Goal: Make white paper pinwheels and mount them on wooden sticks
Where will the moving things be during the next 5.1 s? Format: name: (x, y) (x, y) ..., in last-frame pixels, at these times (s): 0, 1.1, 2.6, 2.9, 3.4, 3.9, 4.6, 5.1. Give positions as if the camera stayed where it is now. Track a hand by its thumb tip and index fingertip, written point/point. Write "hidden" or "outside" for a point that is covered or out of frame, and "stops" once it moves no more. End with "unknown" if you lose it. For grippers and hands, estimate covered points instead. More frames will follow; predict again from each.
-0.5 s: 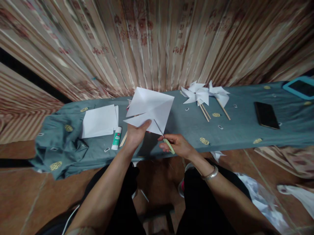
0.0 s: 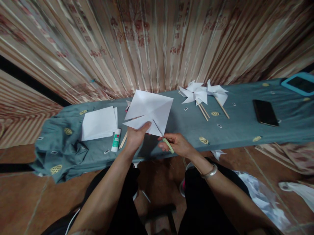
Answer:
white paper square with diagonal slits: (149, 114) (152, 115) (149, 115) (142, 112) (162, 122) (166, 116) (148, 111) (140, 107)
scissors with pale green handles: (163, 138) (164, 138) (164, 139) (176, 140) (188, 119) (189, 117) (173, 125) (164, 140)
left hand: (151, 122)/(146, 119) (152, 124)/(147, 118) (151, 123)/(145, 117) (146, 121)/(138, 112) (154, 131)/(151, 124) (150, 123)/(147, 117) (155, 124)/(151, 119) (146, 120)/(143, 117)
right hand: (157, 148)/(158, 143) (157, 147)/(157, 144) (158, 148)/(158, 146) (171, 147)/(171, 146) (183, 122)/(180, 123) (176, 122)/(178, 120) (167, 124)/(166, 129) (159, 146)/(157, 146)

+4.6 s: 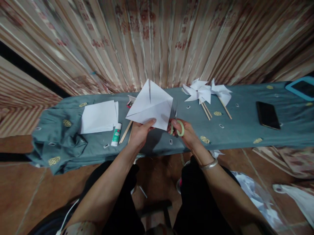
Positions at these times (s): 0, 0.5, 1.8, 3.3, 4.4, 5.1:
white paper square with diagonal slits: (151, 106) (143, 102) (146, 106) (145, 105) (151, 108) (151, 109)
scissors with pale green handles: (176, 121) (165, 137) stops
left hand: (157, 120)/(153, 115) (149, 115)/(145, 112) (152, 118)/(148, 118) (151, 118)/(147, 117) (155, 122)/(150, 119) (156, 123)/(151, 120)
right hand: (170, 121)/(168, 126) (161, 143)/(158, 143) (160, 143)/(159, 143) (158, 144)/(159, 142) stops

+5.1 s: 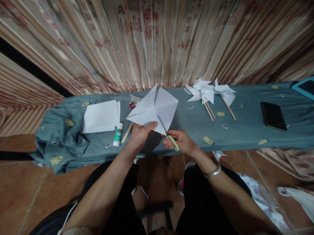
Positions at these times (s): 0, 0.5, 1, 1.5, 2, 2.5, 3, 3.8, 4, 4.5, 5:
white paper square with diagonal slits: (154, 109) (155, 111) (156, 111) (156, 113) (156, 113) (156, 112) (150, 108) (164, 121) (163, 121) (162, 116) (151, 112)
scissors with pale green handles: (167, 135) (167, 134) (168, 135) (168, 135) (168, 134) (168, 134) (170, 135) (189, 115) (187, 117) (185, 113) (177, 119)
left hand: (159, 123)/(153, 120) (160, 124)/(155, 121) (160, 125)/(156, 122) (161, 125)/(156, 121) (161, 126)/(157, 124) (161, 126)/(156, 122) (154, 119)/(150, 117) (158, 133)/(157, 127) (157, 130)/(157, 128) (162, 125)/(160, 121) (156, 121)/(148, 111)
right hand: (160, 144)/(162, 140) (160, 143)/(161, 139) (161, 142)/(161, 138) (161, 143)/(162, 140) (161, 142)/(162, 141) (160, 142)/(162, 141) (165, 143)/(164, 139) (178, 123)/(181, 115) (177, 124)/(180, 119) (174, 116)/(179, 114) (167, 122)/(170, 120)

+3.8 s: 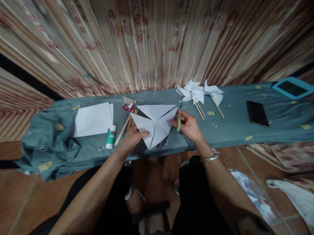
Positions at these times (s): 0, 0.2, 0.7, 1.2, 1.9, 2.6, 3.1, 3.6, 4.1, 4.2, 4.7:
white paper square with diagonal slits: (156, 122) (156, 122) (154, 117) (143, 113) (137, 107) (138, 107) (138, 108) (138, 108) (137, 107) (137, 107) (140, 110)
scissors with pale green handles: (180, 116) (178, 117) (176, 114) (168, 120) (157, 141) stops
left hand: (150, 133)/(150, 128) (149, 131)/(149, 129) (154, 126)/(152, 122) (148, 122)/(140, 113) (143, 116)/(136, 113) (145, 117)/(138, 114) (144, 118)/(136, 111) (143, 117)/(137, 113) (142, 118)/(134, 112) (142, 118)/(134, 112) (144, 119)/(135, 111)
right hand: (170, 124)/(173, 115) (168, 124)/(172, 119) (165, 117)/(170, 115) (158, 123)/(162, 121) (150, 147)/(151, 148) stops

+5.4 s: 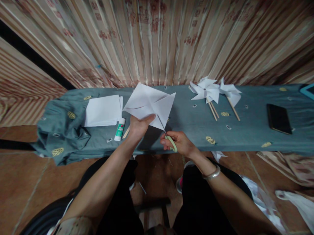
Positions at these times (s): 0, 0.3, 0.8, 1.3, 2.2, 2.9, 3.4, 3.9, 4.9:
white paper square with diagonal slits: (151, 104) (156, 108) (154, 107) (155, 108) (156, 110) (156, 111) (154, 109) (167, 119) (165, 120)
scissors with pale green handles: (166, 135) (167, 135) (167, 134) (167, 135) (167, 134) (167, 134) (186, 128) (193, 119) (194, 121)
left hand: (156, 115)/(147, 107) (159, 118)/(152, 111) (158, 117)/(151, 109) (159, 119)/(152, 111) (159, 120)/(154, 115) (160, 121)/(155, 117) (160, 116)/(153, 107) (170, 126)/(165, 119) (192, 137)/(199, 129)
right hand: (158, 143)/(161, 142) (158, 142)/(162, 142) (158, 142)/(162, 142) (159, 141)/(161, 142) (158, 141)/(163, 143) (159, 141)/(167, 144) (182, 134)/(186, 127) (197, 123)/(200, 119) (195, 127)/(198, 123)

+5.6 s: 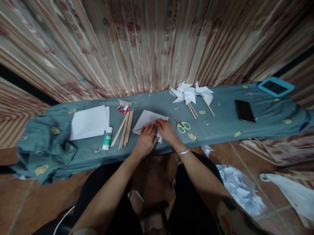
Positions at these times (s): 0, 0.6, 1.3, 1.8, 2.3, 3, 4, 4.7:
green and white glue stick: (107, 138) (107, 138) (107, 138) (107, 138) (107, 138) (107, 136) (138, 134) (165, 116)
white glue stick cap: (109, 130) (109, 130) (109, 130) (109, 130) (109, 130) (104, 124) (126, 136) (112, 129)
left hand: (156, 137)/(157, 128) (157, 137)/(157, 129) (153, 142)/(154, 132) (148, 149)/(151, 140) (155, 151)/(158, 142) (150, 151)/(156, 145) (129, 136)/(131, 132) (114, 130)/(116, 125)
right hand: (159, 124)/(154, 121) (166, 120)/(161, 117) (159, 121)/(157, 120) (143, 130)/(144, 131) (114, 139)/(112, 139) (93, 133)/(102, 125) (137, 139)/(136, 131) (166, 111)/(168, 114)

